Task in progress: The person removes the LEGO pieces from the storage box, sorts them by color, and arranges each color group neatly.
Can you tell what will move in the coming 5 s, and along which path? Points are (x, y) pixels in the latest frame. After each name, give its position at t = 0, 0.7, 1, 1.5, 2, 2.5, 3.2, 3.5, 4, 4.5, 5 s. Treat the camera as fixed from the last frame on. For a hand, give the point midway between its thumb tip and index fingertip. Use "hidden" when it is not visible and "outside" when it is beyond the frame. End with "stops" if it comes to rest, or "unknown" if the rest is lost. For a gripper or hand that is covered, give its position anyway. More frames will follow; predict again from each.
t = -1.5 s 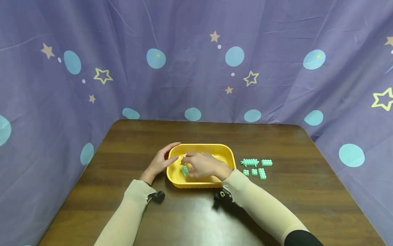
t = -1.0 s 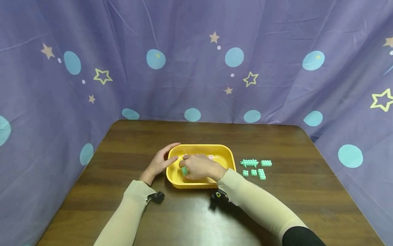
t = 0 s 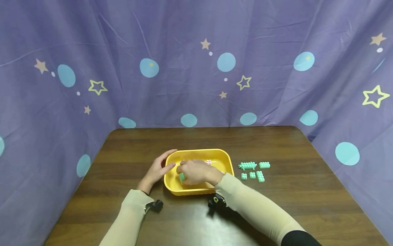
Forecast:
green rectangular LEGO brick: (182, 176) (194, 162) (211, 154) (240, 151) (259, 158) (271, 170) (269, 176) stops
right hand: (177, 179) (188, 163) (206, 155) (234, 152) (254, 157) (265, 169) (262, 175) (262, 175) (260, 167) (233, 154) (200, 155)

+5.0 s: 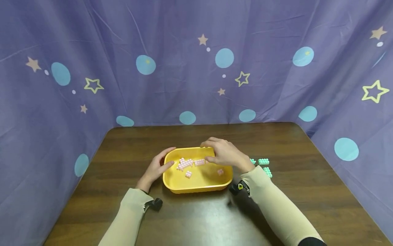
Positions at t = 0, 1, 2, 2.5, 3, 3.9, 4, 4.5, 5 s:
small pink square LEGO brick: (189, 174) (187, 173) (189, 171) (211, 160) (240, 170) (245, 183) stops
right hand: (198, 154) (181, 173) (183, 172) (205, 161) (234, 171) (238, 184) stops

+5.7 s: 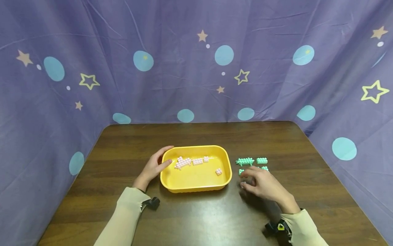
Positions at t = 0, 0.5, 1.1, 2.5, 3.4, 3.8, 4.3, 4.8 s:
small pink square LEGO brick: (180, 159) (180, 159) (180, 159) hidden (207, 152) (230, 159) (245, 170) (252, 181)
right hand: (236, 181) (208, 156) (173, 160) (174, 163) (200, 153) (224, 159) (239, 170) (247, 181)

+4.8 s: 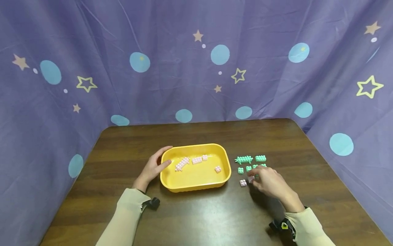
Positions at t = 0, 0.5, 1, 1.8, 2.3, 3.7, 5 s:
small pink square LEGO brick: (217, 169) (217, 169) (217, 169) (217, 169) (217, 169) (218, 169) (252, 161)
right hand: (245, 179) (247, 183) (248, 184) (225, 160) (214, 163) (212, 169) (246, 161)

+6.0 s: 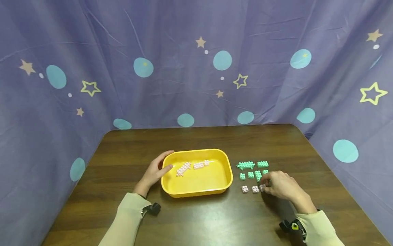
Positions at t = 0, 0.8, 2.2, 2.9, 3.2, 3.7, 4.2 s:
right hand: (256, 187) (257, 186) (201, 162) (204, 164) stops

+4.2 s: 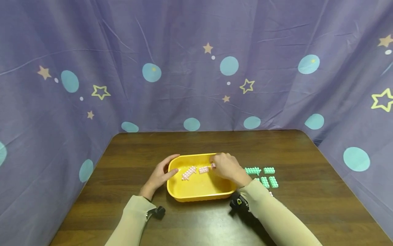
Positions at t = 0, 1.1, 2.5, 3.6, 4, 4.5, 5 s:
small pink square LEGO brick: (214, 165) (263, 175) (278, 193) stops
right hand: (210, 167) (257, 175) (271, 194) (232, 162) (205, 158) (190, 165) (181, 173)

